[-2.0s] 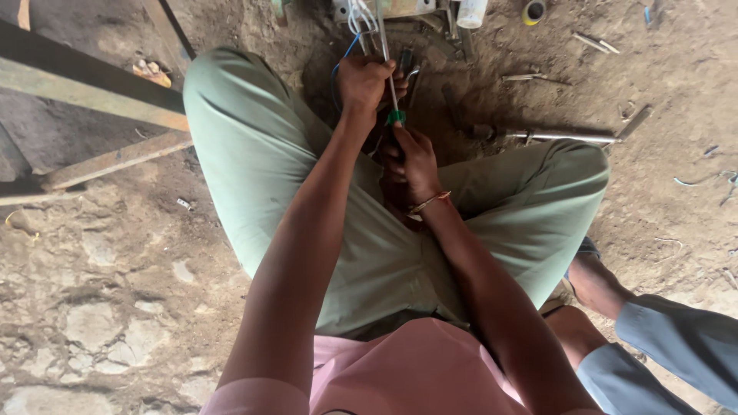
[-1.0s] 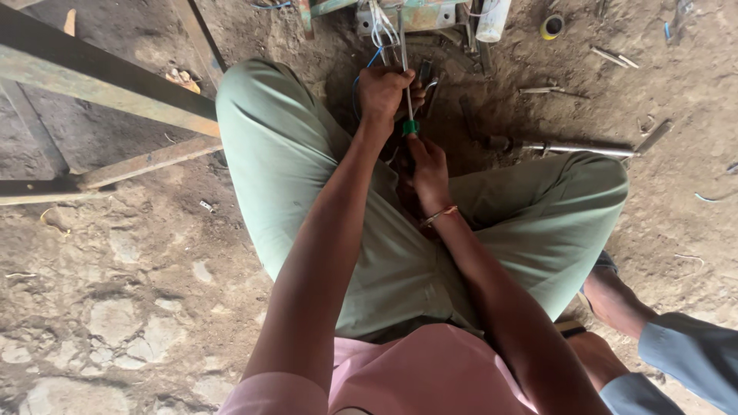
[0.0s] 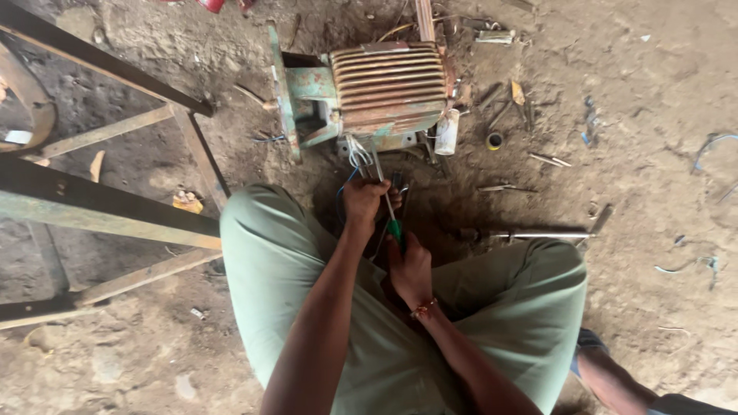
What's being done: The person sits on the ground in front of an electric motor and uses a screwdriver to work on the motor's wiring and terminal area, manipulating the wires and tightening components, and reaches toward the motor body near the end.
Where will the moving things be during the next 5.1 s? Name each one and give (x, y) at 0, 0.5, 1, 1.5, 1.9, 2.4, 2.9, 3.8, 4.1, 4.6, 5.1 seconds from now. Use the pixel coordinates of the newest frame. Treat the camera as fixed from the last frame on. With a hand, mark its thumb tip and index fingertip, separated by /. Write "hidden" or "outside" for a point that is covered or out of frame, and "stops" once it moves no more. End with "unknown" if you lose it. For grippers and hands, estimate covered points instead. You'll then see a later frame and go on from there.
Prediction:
left hand: (388, 178)/(390, 183) (381, 182)/(385, 185) (383, 182)/(390, 185) (384, 177)/(385, 182) (386, 178)/(383, 183) (374, 178)/(379, 178) (386, 195)/(401, 205) (393, 195)/(384, 206) (392, 198)/(381, 207) (391, 196)/(385, 199) (400, 211)/(401, 212)
right hand: (391, 238)/(395, 246) (392, 234)/(388, 250) (400, 234)/(391, 243) (371, 247)/(383, 249) (374, 247)/(388, 243) (381, 231)/(386, 244) (399, 226)/(392, 243) (380, 251)/(403, 238) (382, 260)/(402, 247) (384, 249)/(400, 249) (398, 233)/(393, 235)

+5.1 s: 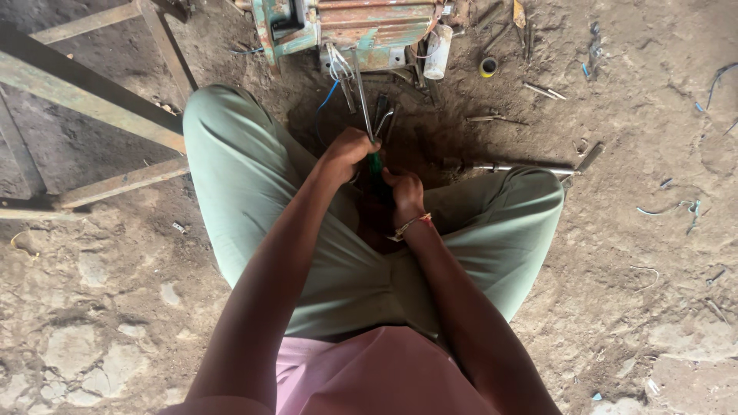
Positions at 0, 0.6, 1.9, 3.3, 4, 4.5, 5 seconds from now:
green-handled screwdriver: (370, 135) (361, 132) (371, 133) (366, 129) (371, 133) (363, 126) (362, 120)
left hand: (385, 140)/(386, 142) (378, 140)/(357, 150) (382, 133)/(378, 145) (379, 139)/(363, 142) (387, 137)/(385, 137) (383, 143)/(362, 133) (383, 134)/(361, 130)
right hand: (382, 162)/(377, 164) (374, 159)/(373, 161) (377, 151)/(371, 166) (364, 173)/(377, 177) (374, 152)/(371, 179) (358, 176)/(376, 173) (359, 176)/(377, 177)

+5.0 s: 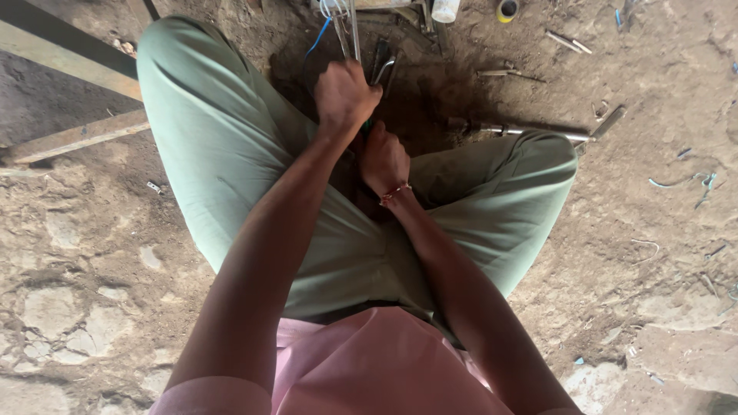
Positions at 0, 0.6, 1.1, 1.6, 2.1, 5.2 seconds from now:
green-handled screwdriver: (359, 69) (358, 80) (361, 76) (359, 81) (361, 77) (376, 118)
left hand: (381, 87)/(356, 81) (375, 86)/(380, 88) (389, 86)/(364, 92) (386, 89)/(362, 91) (385, 92)/(366, 87) (381, 80)/(371, 95)
right hand: (354, 135)/(373, 137) (362, 105)/(352, 142) (363, 106)/(363, 138) (349, 121)/(358, 128) (352, 122)/(361, 118) (355, 114)/(361, 108)

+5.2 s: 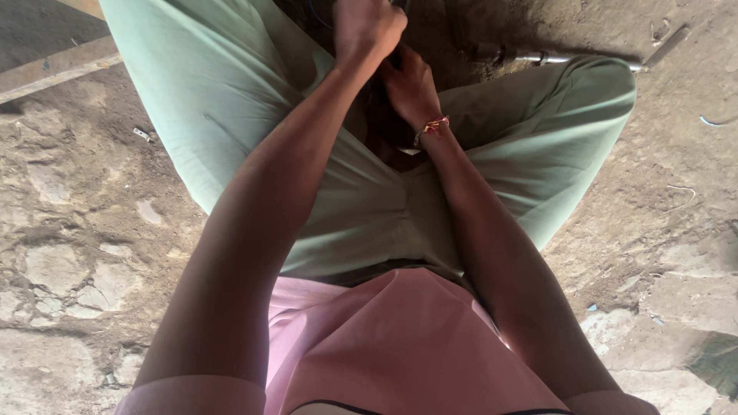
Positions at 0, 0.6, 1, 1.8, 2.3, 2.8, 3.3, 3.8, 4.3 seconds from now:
green-handled screwdriver: (392, 46) (393, 46) (393, 47) (393, 49) (393, 51) (394, 50) (369, 21) (372, 17) (375, 19)
left hand: outside/(384, 16) outside/(381, 16) outside/(385, 7) outside/(381, 0) outside (388, 1)/(380, 1) (392, 2)/outside (392, 24)/(365, 13) (396, 18)/(374, 13)
right hand: (368, 39)/(374, 33) (390, 47)/(363, 31) (388, 48)/(364, 37) (392, 53)/(363, 32) (388, 47)/(357, 36) (376, 42)/(386, 46) (352, 69)/(382, 64) (352, 63)/(375, 61) (368, 58)/(374, 54)

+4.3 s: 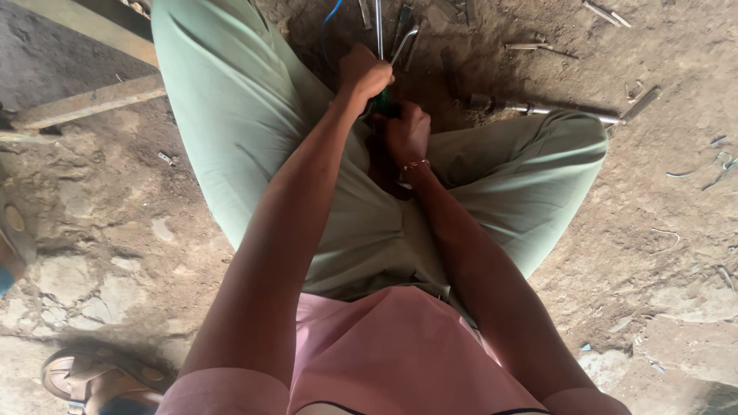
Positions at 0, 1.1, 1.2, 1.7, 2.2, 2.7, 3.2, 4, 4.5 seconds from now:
green-handled screwdriver: (382, 69) (384, 68) (383, 65) (385, 65) (385, 61) (391, 67) (399, 68) stops
left hand: (400, 69)/(381, 64) (409, 62)/(381, 67) (407, 62)/(378, 63) (404, 52)/(396, 58) (410, 60)/(384, 58) (409, 59)/(388, 65) (411, 60)/(403, 65) (409, 60)/(405, 63) (414, 58)/(408, 60)
right hand: (374, 102)/(379, 99) (379, 89)/(377, 84) (374, 97)/(376, 89) (369, 95)/(387, 80) (373, 101)/(388, 88) (384, 97)/(389, 87) (393, 95)/(408, 86) stops

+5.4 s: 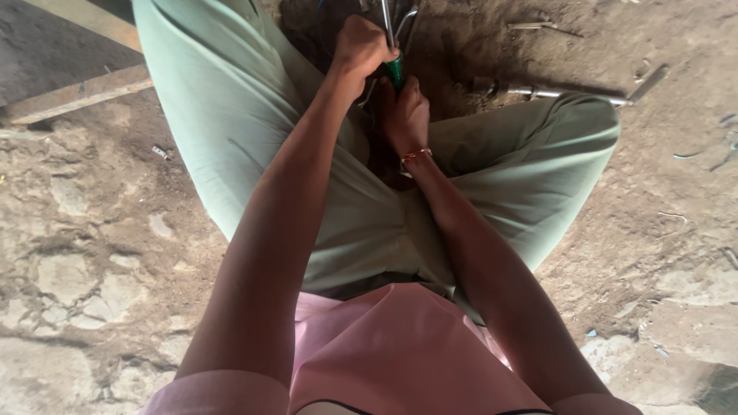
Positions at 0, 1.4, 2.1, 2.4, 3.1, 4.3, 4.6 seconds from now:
left hand: (403, 42)/(403, 38) (404, 32)/(388, 48) (408, 37)/(385, 50) (405, 33)/(389, 48) stops
right hand: (379, 65)/(395, 78) (365, 70)/(378, 85) (390, 58)/(375, 87) (402, 60)/(384, 79) (389, 62)/(381, 71) (395, 71)/(391, 56) (400, 77)/(393, 69)

